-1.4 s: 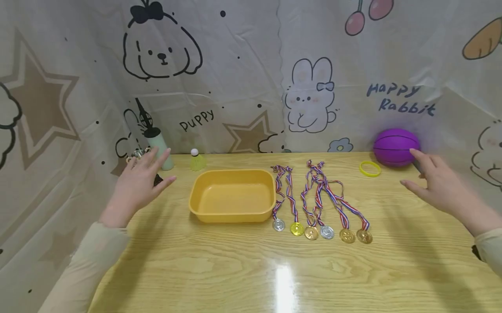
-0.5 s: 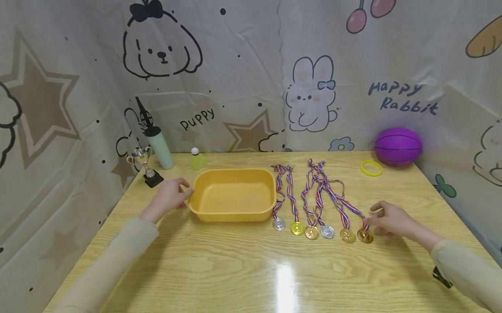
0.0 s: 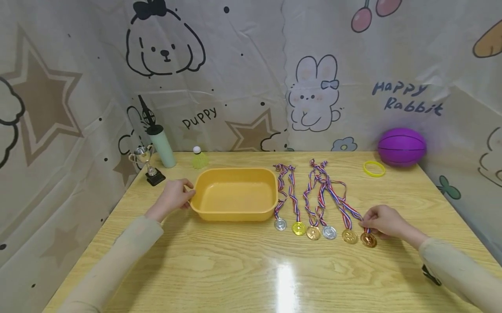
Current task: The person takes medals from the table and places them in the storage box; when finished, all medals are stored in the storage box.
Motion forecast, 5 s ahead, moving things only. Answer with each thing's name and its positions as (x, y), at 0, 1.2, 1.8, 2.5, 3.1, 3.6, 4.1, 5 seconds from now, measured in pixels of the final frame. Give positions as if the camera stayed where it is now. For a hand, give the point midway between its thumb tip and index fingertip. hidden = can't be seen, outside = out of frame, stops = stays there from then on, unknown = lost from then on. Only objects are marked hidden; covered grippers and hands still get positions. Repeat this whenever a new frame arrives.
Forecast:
bronze medal with striped ribbon: (369, 240) (368, 228) (371, 190) (315, 169) (254, 177) (259, 201) (255, 207) (253, 208)
right hand: (358, 222) (357, 208) (367, 170) (311, 148) (255, 158) (253, 181) (249, 191) (252, 184)

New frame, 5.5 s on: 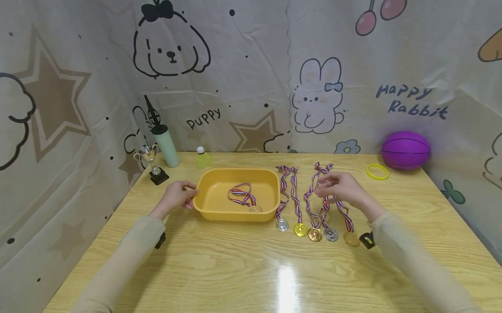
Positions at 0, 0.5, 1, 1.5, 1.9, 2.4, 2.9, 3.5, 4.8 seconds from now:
bronze medal with striped ribbon: (351, 238) (351, 238) (351, 238) (352, 238) (352, 238) (355, 236) (357, 236) (356, 224) (298, 161)
right hand: (314, 186) (350, 207) (344, 215) (343, 218) (343, 216) (346, 214) (345, 214) (347, 203) (291, 138)

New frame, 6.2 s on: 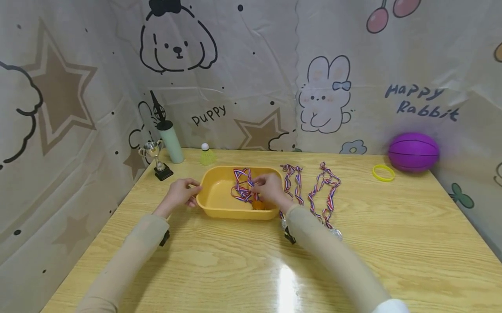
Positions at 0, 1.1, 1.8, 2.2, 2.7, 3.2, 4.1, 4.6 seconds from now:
right hand: (251, 185) (249, 191) (305, 168) (337, 195) (330, 208) (327, 210) (323, 216) (323, 216)

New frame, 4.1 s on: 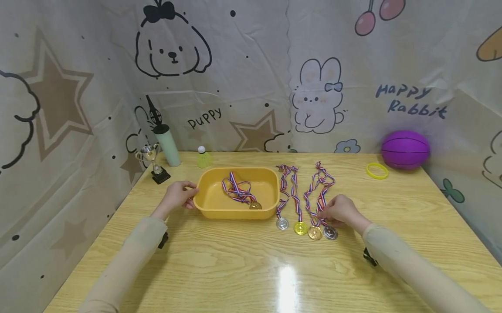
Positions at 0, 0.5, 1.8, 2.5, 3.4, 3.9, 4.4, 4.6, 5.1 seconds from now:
silver medal with striped ribbon: (330, 233) (331, 233) (330, 227) (335, 225) (343, 189) (321, 164) (264, 171) (259, 185) (256, 201)
right hand: (319, 214) (318, 214) (324, 206) (325, 205) (334, 167) (311, 141) (256, 149) (251, 163) (249, 180)

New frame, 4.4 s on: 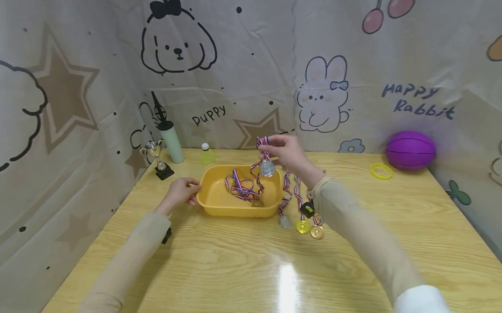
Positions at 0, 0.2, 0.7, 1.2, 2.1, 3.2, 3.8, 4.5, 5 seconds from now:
silver medal with striped ribbon: (267, 169) (262, 183) (259, 199) (258, 201) (261, 203) stops
right hand: (260, 146) (255, 161) (252, 178) (248, 183) (250, 188) (260, 178) (309, 193) (312, 211) (310, 214)

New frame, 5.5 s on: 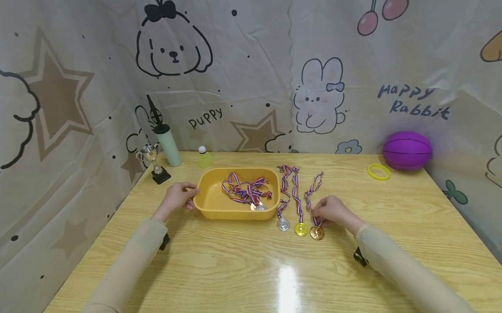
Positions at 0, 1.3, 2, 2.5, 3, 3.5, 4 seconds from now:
bronze medal with striped ribbon: (317, 233) (322, 225) (322, 210) (306, 194) (269, 177) (243, 189) (240, 200)
right hand: (311, 214) (313, 203) (316, 189) (298, 173) (260, 154) (239, 168) (239, 181)

